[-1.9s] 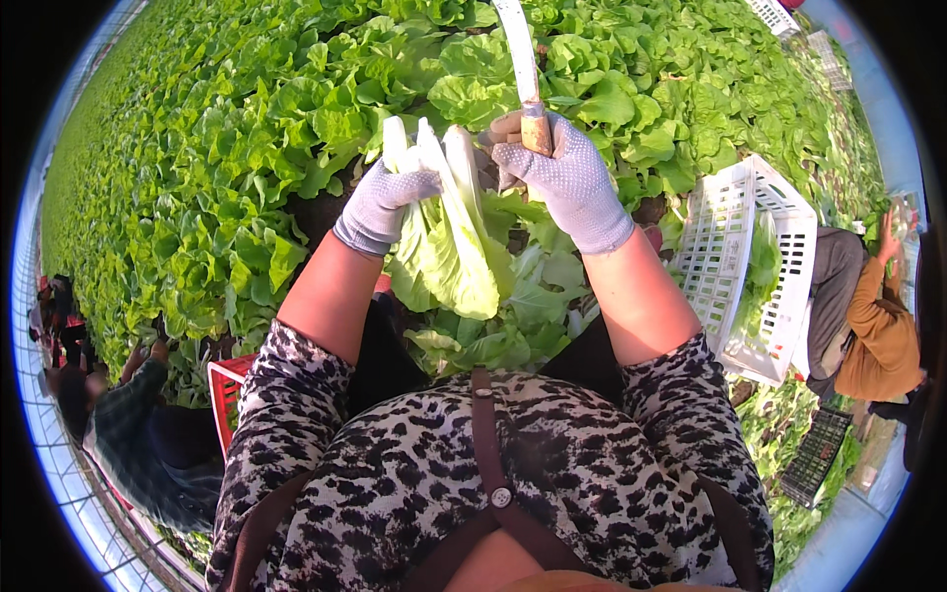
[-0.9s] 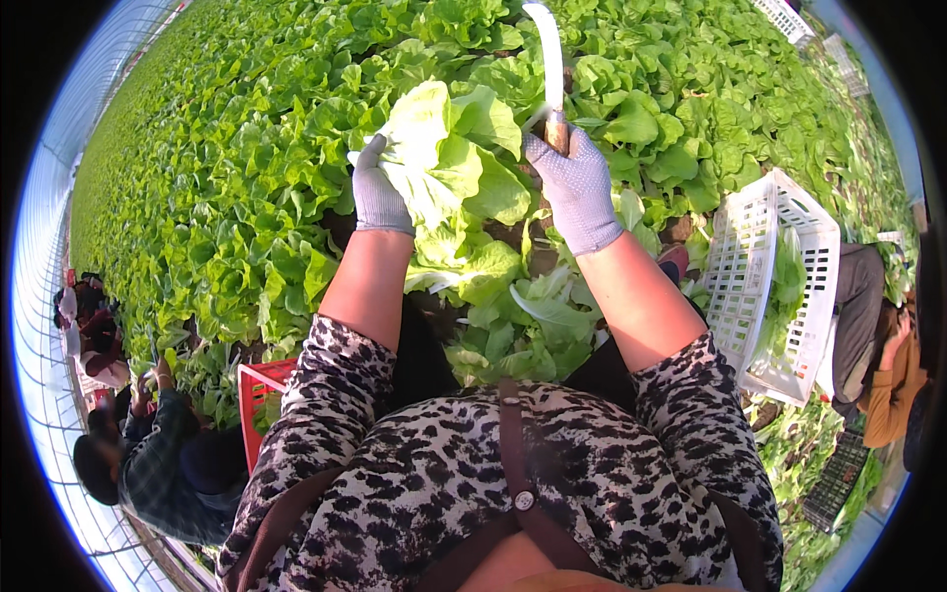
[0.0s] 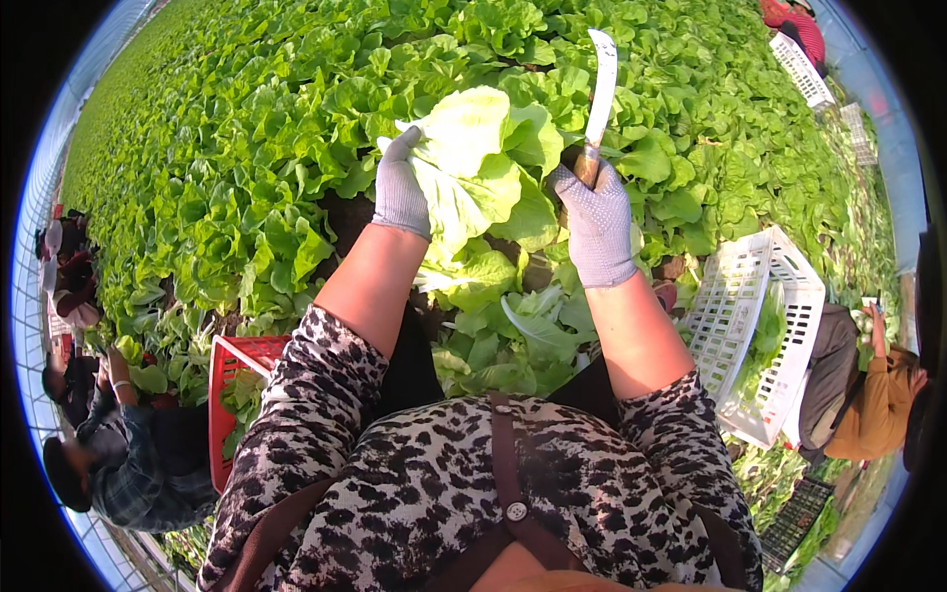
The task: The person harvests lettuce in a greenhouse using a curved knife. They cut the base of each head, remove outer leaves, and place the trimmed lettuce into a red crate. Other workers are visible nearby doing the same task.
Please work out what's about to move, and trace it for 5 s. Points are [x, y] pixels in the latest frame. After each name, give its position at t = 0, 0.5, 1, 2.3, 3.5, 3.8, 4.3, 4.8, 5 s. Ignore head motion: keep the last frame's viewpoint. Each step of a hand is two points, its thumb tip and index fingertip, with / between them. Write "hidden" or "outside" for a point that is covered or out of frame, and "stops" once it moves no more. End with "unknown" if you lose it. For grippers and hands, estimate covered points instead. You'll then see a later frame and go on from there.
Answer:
curved knife with wooden handle: [599, 115] [592, 121] [630, 146] [344, 245] [412, 128] [505, 105] [603, 109] [494, 274] [493, 235]
bunch of lettuce heads: [476, 166] [485, 169] [381, 133] [280, 296] [326, 215] [337, 241] [441, 348] [408, 465] [289, 488]
left hand: [418, 129]/[443, 117] [425, 129]/[450, 119] [319, 112]/[347, 93] [324, 280]/[322, 277] [352, 241]/[370, 209] [392, 227]/[394, 199] [470, 305]/[459, 281] [483, 437]/[484, 343] [350, 431]/[330, 364]
right hand: [552, 167]/[566, 171] [549, 168]/[555, 173] [585, 206]/[591, 199] [351, 253]/[362, 253] [420, 189]/[427, 160] [506, 169]/[520, 149] [562, 200]/[568, 169] [472, 388]/[470, 345] [465, 352]/[470, 308]

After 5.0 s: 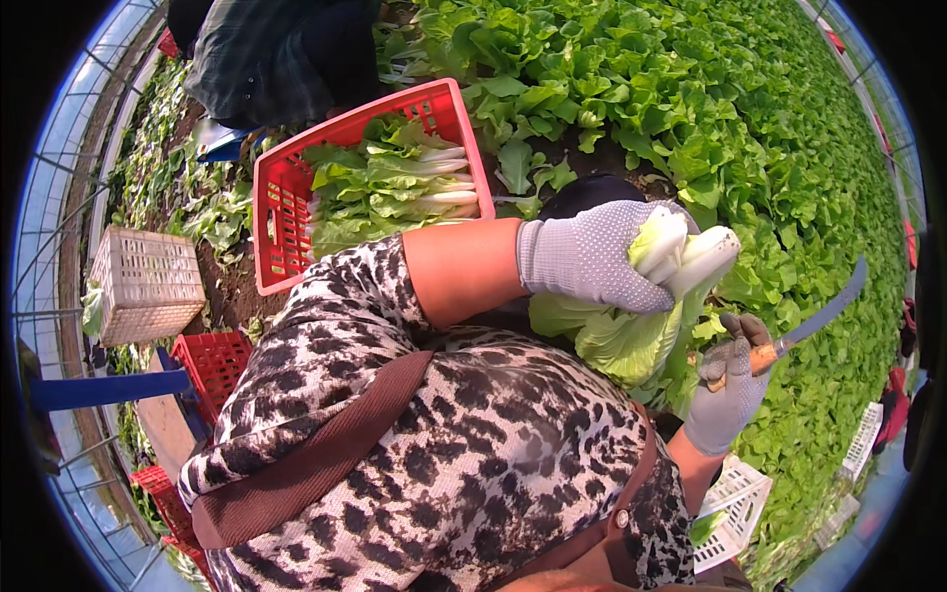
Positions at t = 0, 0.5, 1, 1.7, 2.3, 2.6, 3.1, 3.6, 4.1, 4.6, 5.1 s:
curved knife with wooden handle: [814, 321] [713, 332] [706, 331] [672, 348] [664, 331] [670, 350] [667, 351] [652, 342] [634, 352] [623, 338] [626, 351]
bunch of lettuce heads: [647, 303] [312, 149] [316, 129] [390, 149] [372, 143] [372, 143] hidden hidden hidden hidden hidden
red plastic crate: [370, 185] [370, 185] [370, 185] [370, 185] [370, 185] [370, 185] [378, 179] [389, 177] stops
left hand: [651, 302]/[682, 249] [330, 141]/[317, 118] [322, 121]/[303, 111] [434, 144]/[431, 132] [430, 144]/[419, 128] [430, 142]/[415, 128] [398, 125]/[398, 121] [492, 122]/[482, 125] [486, 136]/[488, 130] [534, 157]/[536, 155] [489, 107]/[483, 106]
right hand: [737, 340]/[740, 318] [663, 376]/[667, 352] [666, 352]/[668, 354] [634, 377]/[640, 379] [627, 366]/[640, 365] [623, 379]/[636, 376] [624, 373]/[633, 373] [616, 364]/[620, 367] [606, 369]/[608, 377] [599, 356]/[597, 365] [601, 365]/[598, 373]

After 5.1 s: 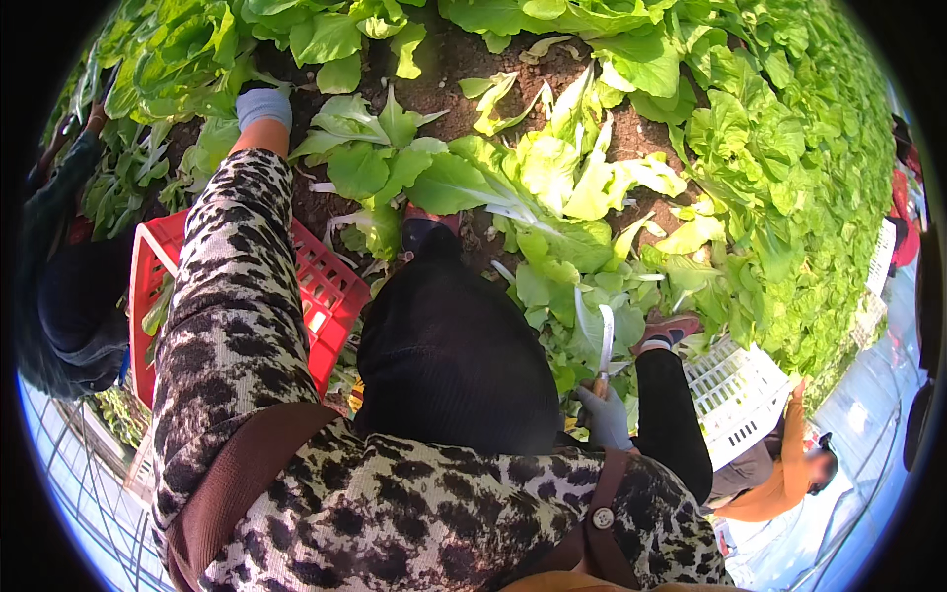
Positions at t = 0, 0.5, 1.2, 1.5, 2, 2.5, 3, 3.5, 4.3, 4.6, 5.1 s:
curved knife with wooden handle: [607, 349] [634, 317] [695, 334] [734, 327] [754, 355] [767, 372] [768, 360] [688, 296] [779, 390] [761, 361] [736, 404]
lettuce head: [219, 145] [381, 178] [654, 497] [660, 472] [669, 458] [643, 482] [667, 470] [226, 348] [205, 258] hidden hidden
left hand: [275, 102]/[269, 103] [389, 152]/[397, 103] [664, 502]/[690, 395] [665, 465]/[693, 379] [620, 376]/[683, 324] [645, 433]/[655, 395] [651, 557]/[738, 446] [233, 312]/[221, 284] [267, 251]/[265, 239] [213, 220]/[188, 192] [511, 338]/[509, 314]
right hand: [581, 389]/[581, 387] [609, 380]/[619, 369] [648, 379]/[660, 367] [683, 357]/[674, 351] [687, 392]/[685, 384] [705, 413]/[715, 377] [723, 355]/[720, 349] [656, 314]/[656, 304] [729, 402]/[737, 380] [723, 377]/[722, 365] [698, 431]/[694, 427]

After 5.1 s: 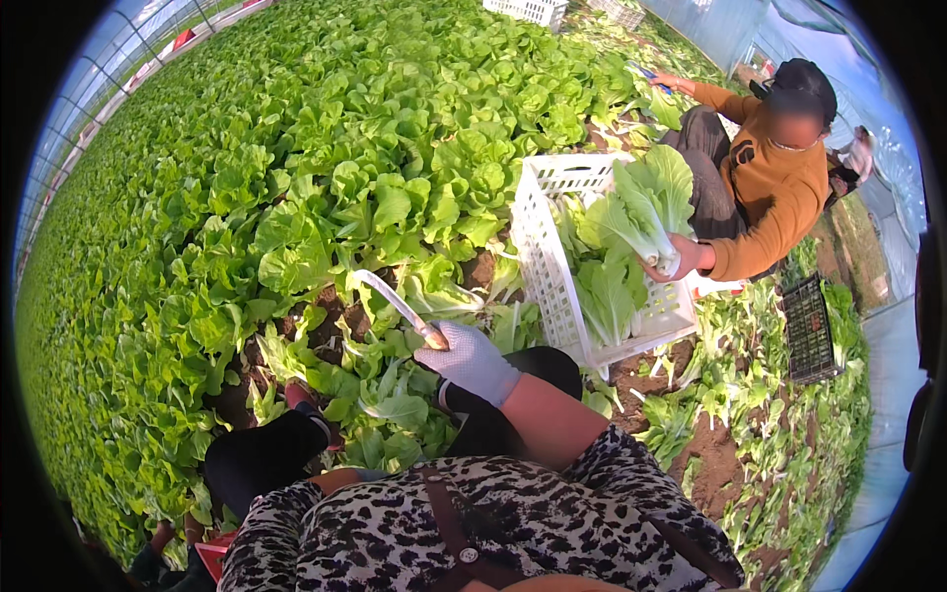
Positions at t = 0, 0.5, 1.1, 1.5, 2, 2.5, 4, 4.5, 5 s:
curved knife with wooden handle: [402, 308] [374, 273] [359, 180] [382, 158] [401, 159] [384, 205] [501, 270] stops
red plastic crate: [216, 555] hidden hidden hidden hidden [256, 581] hidden hidden hidden
left hand: [392, 461]/[385, 453] [352, 418]/[345, 413] [347, 366]/[344, 359] [159, 312]/[153, 315] [209, 362]/[210, 368] [222, 532]/[212, 546] [169, 401]/[166, 408] [267, 208]/[265, 191] [407, 232]/[410, 224]
right hand: [413, 355]/[435, 348] [383, 305]/[400, 308] [374, 212]/[382, 214] [387, 196]/[399, 196] [390, 197]/[404, 201] [391, 240]/[398, 231] [486, 293]/[497, 311] [483, 296]/[489, 301] [487, 289]/[491, 293]

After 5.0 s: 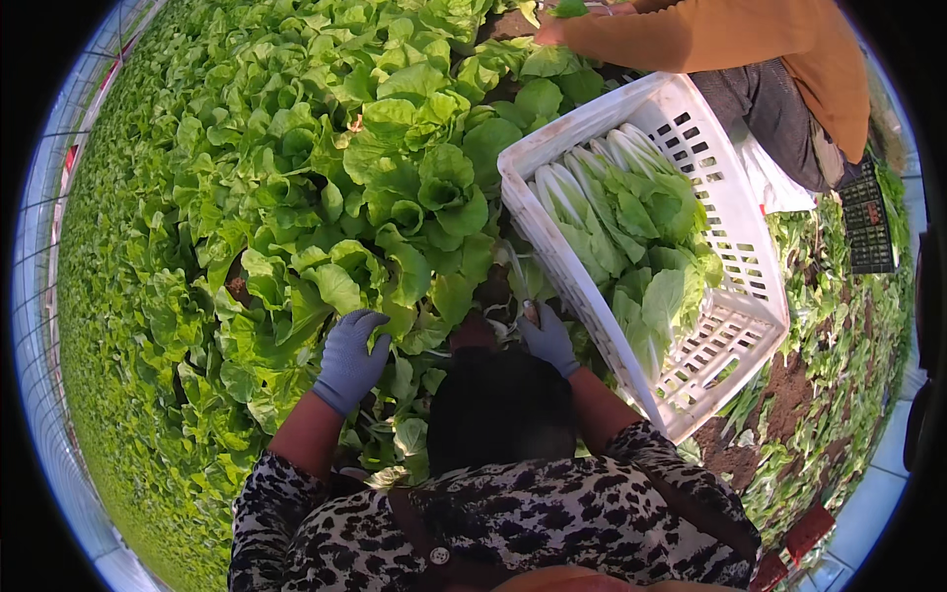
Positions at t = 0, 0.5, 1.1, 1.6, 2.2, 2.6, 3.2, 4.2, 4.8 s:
curved knife with wooden handle: [519, 281] [515, 276] [472, 230] [467, 216] [461, 221] [497, 238] [459, 216] [504, 268] [434, 294]
bunch of small lettuce heads: [447, 185] [447, 185] [396, 202] [394, 207] [393, 212] [422, 220] [433, 304] [365, 289] [380, 357]
left hand: [385, 337]/[383, 319] [496, 254]/[504, 242] [417, 234]/[414, 206] [416, 235]/[414, 205] [414, 237]/[412, 213] [412, 252]/[406, 217] [447, 310]/[425, 264] [416, 297]/[406, 284] [395, 377]/[401, 356]
right hand: [520, 319]/[526, 313] [513, 301]/[517, 294] [487, 260]/[489, 259] [479, 242]/[486, 243] [469, 240]/[466, 241] [493, 281]/[503, 266] [452, 279]/[460, 255] [504, 306]/[515, 298] [441, 300]/[441, 291]

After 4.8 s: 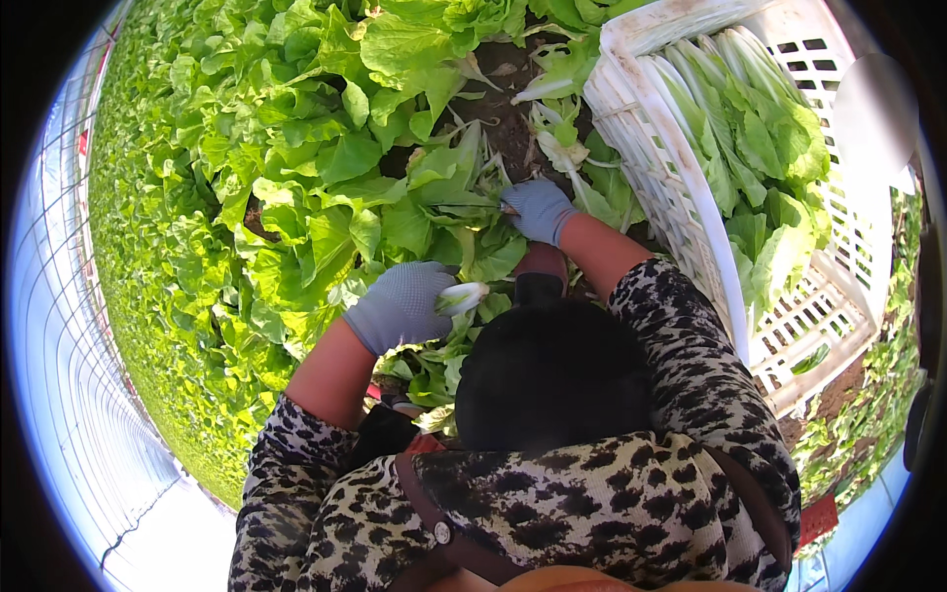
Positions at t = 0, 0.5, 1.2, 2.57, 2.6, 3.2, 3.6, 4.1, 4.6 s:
curved knife with wooden handle: [500, 204] [591, 177] [539, 167] [447, 181] [445, 184] [507, 149] [487, 188] [473, 182] [475, 170]
bunch of small lettuce heads: [429, 308] [478, 217] [454, 210] [456, 317] [456, 317] [412, 244] [394, 263] [438, 258] [430, 263]
left hand: [450, 321]/[458, 291] [498, 188]/[478, 175] [458, 206]/[456, 192] [470, 294]/[471, 264] [472, 294]/[475, 267] [448, 232]/[440, 212] [427, 259]/[422, 237] [457, 243]/[439, 235] [449, 266]/[442, 242]
right hand: [509, 212]/[509, 200] [586, 222]/[601, 214] [556, 185]/[562, 180] [468, 257]/[486, 222] [471, 258]/[490, 228] [528, 169]/[543, 169] [508, 199]/[519, 196] [500, 190]/[504, 187] [493, 222]/[515, 211]

